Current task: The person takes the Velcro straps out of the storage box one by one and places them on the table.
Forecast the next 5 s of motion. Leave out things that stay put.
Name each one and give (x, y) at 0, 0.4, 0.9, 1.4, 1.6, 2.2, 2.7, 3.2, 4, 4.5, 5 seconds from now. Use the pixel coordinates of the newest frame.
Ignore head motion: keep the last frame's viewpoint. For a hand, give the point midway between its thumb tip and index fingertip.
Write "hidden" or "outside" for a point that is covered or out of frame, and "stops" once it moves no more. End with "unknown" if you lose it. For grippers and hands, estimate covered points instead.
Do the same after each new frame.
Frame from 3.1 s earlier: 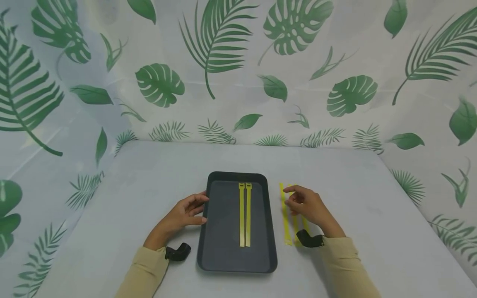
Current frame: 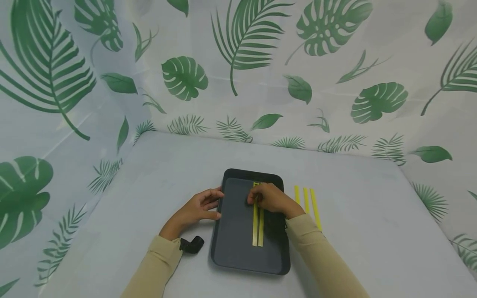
yellow Velcro strap: (255, 214) (255, 214) (252, 212) (249, 203) (249, 196) (252, 190) (255, 188) (262, 191) (271, 203) (278, 208) (287, 210)
right hand: (264, 202) (263, 203) (262, 203) (261, 197) (259, 192) (259, 190) (263, 192) (269, 191) (277, 197) (285, 201) (294, 202)

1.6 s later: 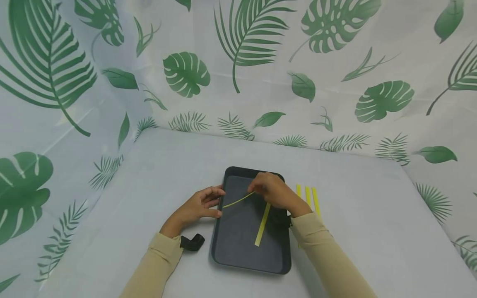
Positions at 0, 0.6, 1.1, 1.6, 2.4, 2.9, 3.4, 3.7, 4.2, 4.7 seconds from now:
yellow Velcro strap: (250, 195) (253, 189) (257, 187) (264, 190) (272, 202) (280, 208) (288, 209) (295, 210) (304, 215) (313, 219)
right hand: (261, 191) (260, 189) (265, 191) (271, 190) (279, 196) (286, 200) (296, 201) (302, 204) (311, 208) (320, 211)

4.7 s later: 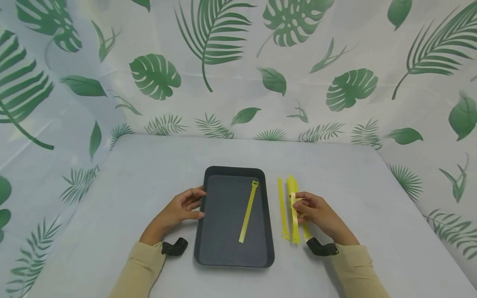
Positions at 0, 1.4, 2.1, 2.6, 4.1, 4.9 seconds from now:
yellow Velcro strap: (294, 210) (318, 208) (318, 209) (297, 208) stops
right hand: (300, 202) (317, 201) (319, 201) (313, 198) (272, 192) (257, 196)

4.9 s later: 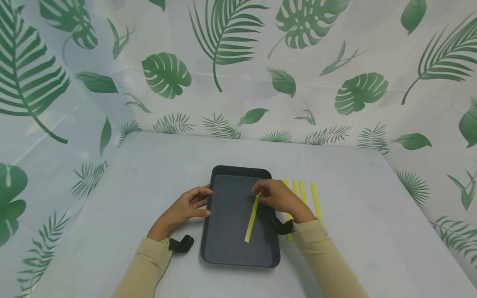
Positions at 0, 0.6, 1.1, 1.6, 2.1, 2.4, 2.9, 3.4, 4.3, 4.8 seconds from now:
yellow Velcro strap: (254, 212) (254, 212) (253, 211) (251, 209) (249, 208) (245, 204) (246, 194) (252, 193) (275, 195) (290, 198)
right hand: (264, 196) (264, 200) (264, 201) (260, 205) (258, 205) (255, 204) (255, 197) (260, 192) (283, 192) (298, 194)

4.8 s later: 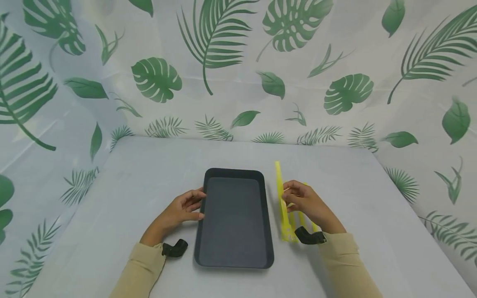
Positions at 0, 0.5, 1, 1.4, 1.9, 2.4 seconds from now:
yellow Velcro strap: (282, 198) (293, 200) (305, 201) (313, 205) (319, 209) (322, 213)
right hand: (289, 194) (300, 196) (310, 197) (319, 200) (326, 204) (329, 207)

